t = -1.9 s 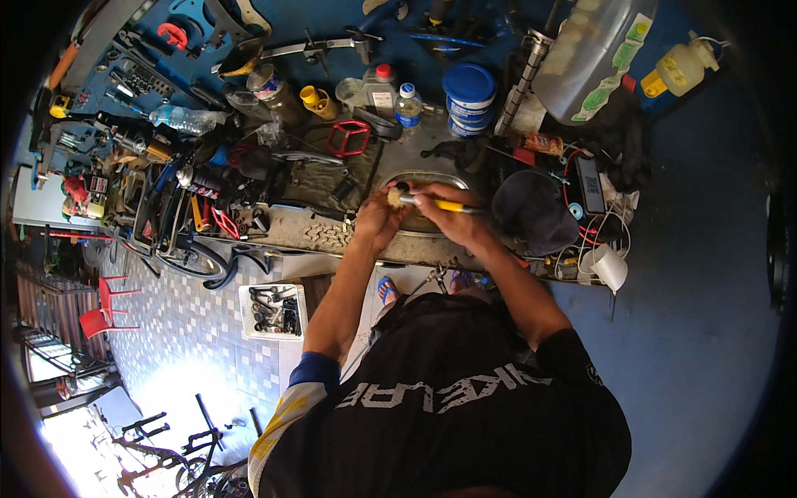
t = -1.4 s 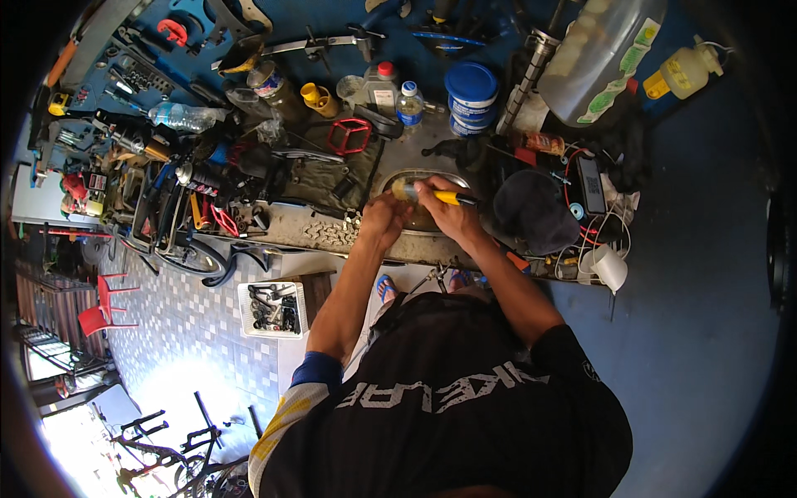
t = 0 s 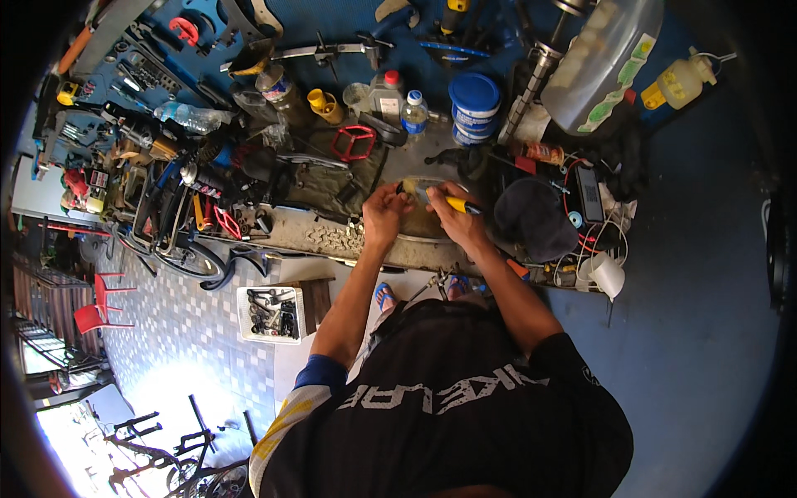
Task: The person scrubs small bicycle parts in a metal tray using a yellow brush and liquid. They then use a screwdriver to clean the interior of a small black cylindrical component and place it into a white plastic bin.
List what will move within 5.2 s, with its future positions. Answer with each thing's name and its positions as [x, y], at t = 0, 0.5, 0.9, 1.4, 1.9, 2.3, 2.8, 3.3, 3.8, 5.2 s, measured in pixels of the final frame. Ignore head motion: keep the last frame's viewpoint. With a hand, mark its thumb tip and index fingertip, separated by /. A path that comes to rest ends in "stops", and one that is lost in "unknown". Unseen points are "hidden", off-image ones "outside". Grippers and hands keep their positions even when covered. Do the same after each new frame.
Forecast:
yellow-handled brush: [451, 202] [453, 232] [450, 207] [454, 205] [462, 222] [454, 232] [454, 202] [458, 193] [462, 222] [473, 217]
small black bearing cup: [401, 189] [402, 194] [414, 205] [411, 204] hidden hidden hidden hidden hidden hidden
black cylindrical sleeve: [346, 193] [346, 193] [346, 193] [346, 193] [356, 187] [365, 182] [403, 201] [409, 184] [408, 191] [409, 201]
left hand: [403, 198]/[401, 189] [403, 201]/[398, 184] [412, 213]/[410, 197] [414, 215]/[413, 203] [362, 194]/[353, 175] [378, 191]/[368, 172] [417, 207]/[413, 192] [409, 197]/[404, 190] [407, 204]/[398, 204] [424, 214]/[414, 193]
right hand: [431, 190]/[433, 200] [438, 232]/[446, 222] [431, 196]/[445, 203] [436, 198]/[452, 204] [445, 220]/[458, 220] [441, 229]/[445, 225] [440, 195]/[445, 198] [446, 183]/[444, 198] [446, 221]/[452, 218] [458, 214]/[465, 218]

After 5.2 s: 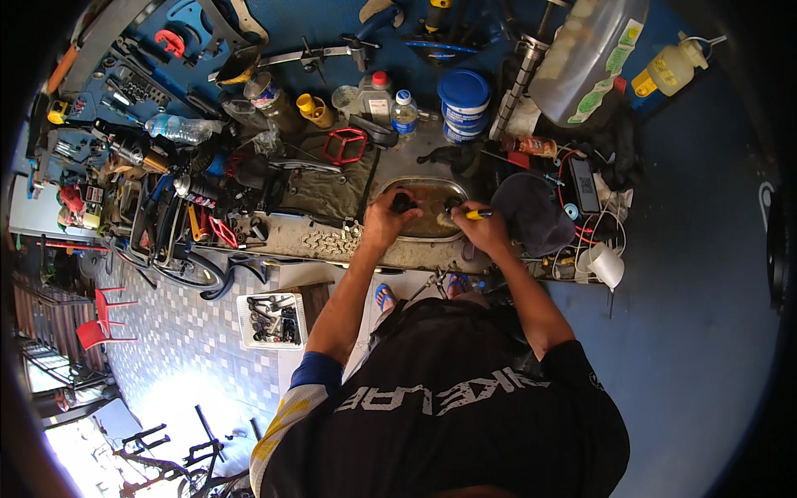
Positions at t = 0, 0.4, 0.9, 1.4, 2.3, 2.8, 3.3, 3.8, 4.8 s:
yellow-handled brush: [468, 214] [463, 199] [457, 216] [457, 207] [455, 220] [455, 227] [446, 198] [458, 197] [451, 207]
black cylindrical sleeve: [402, 202] [409, 201] [405, 197] [407, 200] [427, 202] [429, 186] [400, 191] [401, 195] [412, 205]
left hand: [419, 214]/[408, 193] [420, 210]/[410, 186] [414, 207]/[405, 186] [415, 205]/[405, 187] [411, 210]/[410, 195] [429, 192]/[426, 170] [389, 190]/[399, 179] [407, 208]/[397, 184] [429, 213]/[412, 184]
right hand: [453, 212]/[460, 216] [443, 189]/[450, 197] [445, 215]/[451, 206] [437, 200]/[447, 204] [439, 219]/[450, 212] [443, 229]/[453, 219] [428, 190]/[431, 195] [444, 191]/[444, 193] [430, 200]/[435, 200]

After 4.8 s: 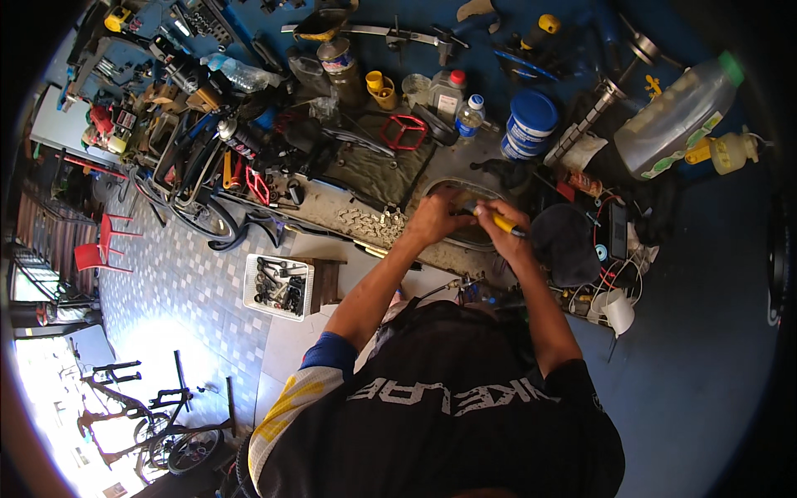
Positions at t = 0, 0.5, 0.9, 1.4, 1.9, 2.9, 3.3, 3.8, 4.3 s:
yellow-handled brush: [498, 220] [505, 224] [515, 219] [498, 224] [504, 233] [512, 220] [503, 218] [513, 222] [510, 206]
black cylindrical sleeve: [461, 208] [460, 203] [464, 207] [464, 206] [458, 203] [462, 203] [463, 212] [446, 197] [458, 191]
left hand: [473, 220]/[464, 188] [470, 221]/[460, 185] [472, 222]/[467, 191] [472, 220]/[467, 189] [469, 215]/[464, 189] [470, 218]/[459, 184] [471, 225]/[463, 191] [448, 208]/[445, 184] [454, 201]/[456, 179]
right hand: [481, 209]/[484, 210] [488, 216]/[492, 215] [496, 209]/[501, 213] [482, 215]/[486, 211] [492, 228]/[499, 228] [492, 214]/[496, 214] [486, 208]/[490, 208] [499, 213]/[501, 218] [497, 192]/[494, 202]

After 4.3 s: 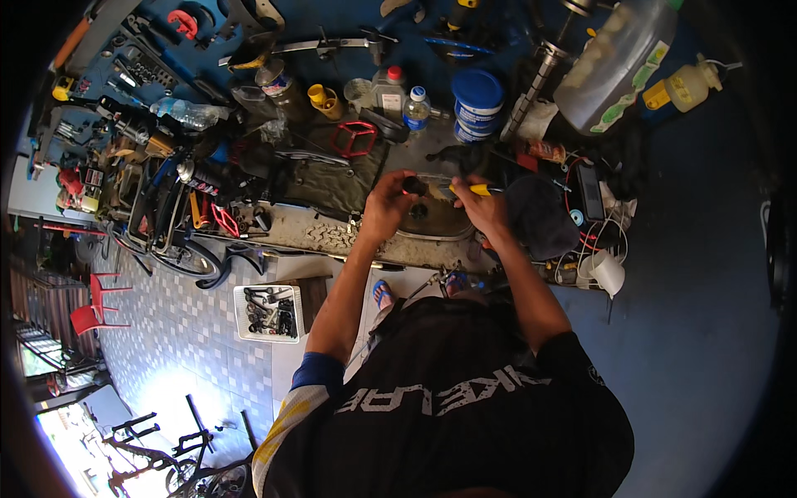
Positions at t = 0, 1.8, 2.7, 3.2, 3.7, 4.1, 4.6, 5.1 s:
yellow-handled brush: [471, 189] [452, 202] [465, 205] [447, 181] [456, 184] [458, 206] [444, 191] [462, 196]
black cylindrical sleeve: [415, 186] [403, 207] [400, 200] [400, 202] [400, 204] [400, 205] [403, 202] [402, 198]
left hand: [413, 196]/[411, 174] [414, 215]/[403, 194] [412, 207]/[403, 188] [414, 205]/[406, 185] [417, 205]/[407, 185] [401, 209]/[392, 194] [411, 211]/[399, 194] [407, 211]/[398, 197]
right hand: [454, 179]/[454, 189] [437, 189]/[439, 199] [455, 210]/[459, 199] [429, 188]/[424, 178] [432, 188]/[428, 177] [448, 209]/[449, 199] [425, 196]/[424, 188] [450, 199]/[452, 190]

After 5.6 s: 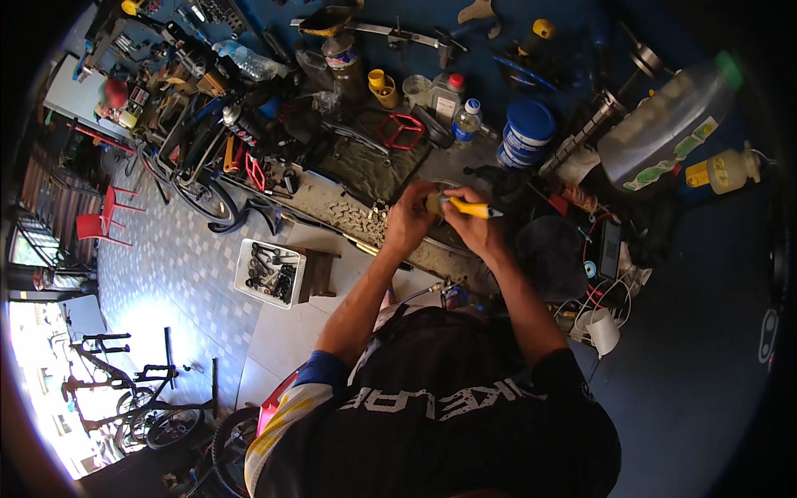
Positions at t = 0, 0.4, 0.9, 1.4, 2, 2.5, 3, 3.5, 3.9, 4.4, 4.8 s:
yellow-handled brush: [464, 207] [478, 202] [497, 215] [500, 210] [511, 207] [510, 210] [511, 204] [523, 204] [517, 206] [515, 209] [504, 213]
small black ring: hidden hidden hidden hidden hidden hidden hidden hidden [447, 187] [424, 179] [453, 227]
left hand: [436, 211]/[429, 183] [429, 213]/[423, 191] [422, 222]/[417, 203] [430, 197]/[437, 187] [433, 205]/[438, 199] [428, 193]/[430, 187] [475, 228]/[476, 222] [471, 215]/[470, 203] [436, 184]/[441, 185] [426, 191]/[418, 182] [457, 236]/[452, 224]
right hand: [449, 205]/[451, 194] [461, 199]/[464, 189] [480, 215]/[485, 207] [512, 203]/[510, 202] [521, 203]/[519, 200] [519, 205]/[516, 203] [525, 202]/[522, 198] [535, 201]/[532, 199] [528, 201]/[525, 199] [525, 205]/[522, 203] [514, 208]/[511, 206]

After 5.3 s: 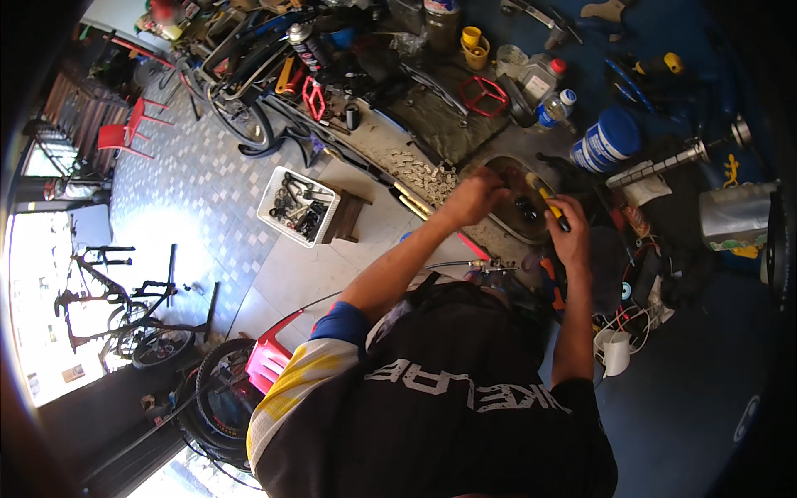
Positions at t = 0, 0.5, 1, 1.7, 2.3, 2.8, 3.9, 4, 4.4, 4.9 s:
yellow-handled brush: [548, 200] [537, 216] stops
small black ring: [485, 195] [454, 182] [442, 197] [282, 278] [239, 300] [235, 294] [228, 286] [227, 286] [226, 286] [234, 281]
metal air blow gun with hose: [494, 265] [494, 265] [484, 261] [350, 253] [243, 328] [228, 312] [222, 314] [221, 310] [216, 305] [224, 302]
left hand: [505, 196]/[502, 186] [453, 182]/[460, 170] [435, 196]/[443, 184] [276, 277]/[278, 269] [233, 299]/[234, 295] [232, 294]/[232, 288] [222, 288]/[226, 284] [222, 288]/[226, 284] [228, 288]/[226, 285] [235, 282]/[233, 281]
right hand: [551, 212]/[551, 202] [541, 305]/[544, 301] [475, 256]/[480, 245] [350, 266]/[371, 251] [245, 333]/[253, 320] [228, 318]/[239, 310] [224, 317]/[235, 311] [224, 315]/[234, 308] [214, 309]/[225, 300] [224, 305]/[236, 298]

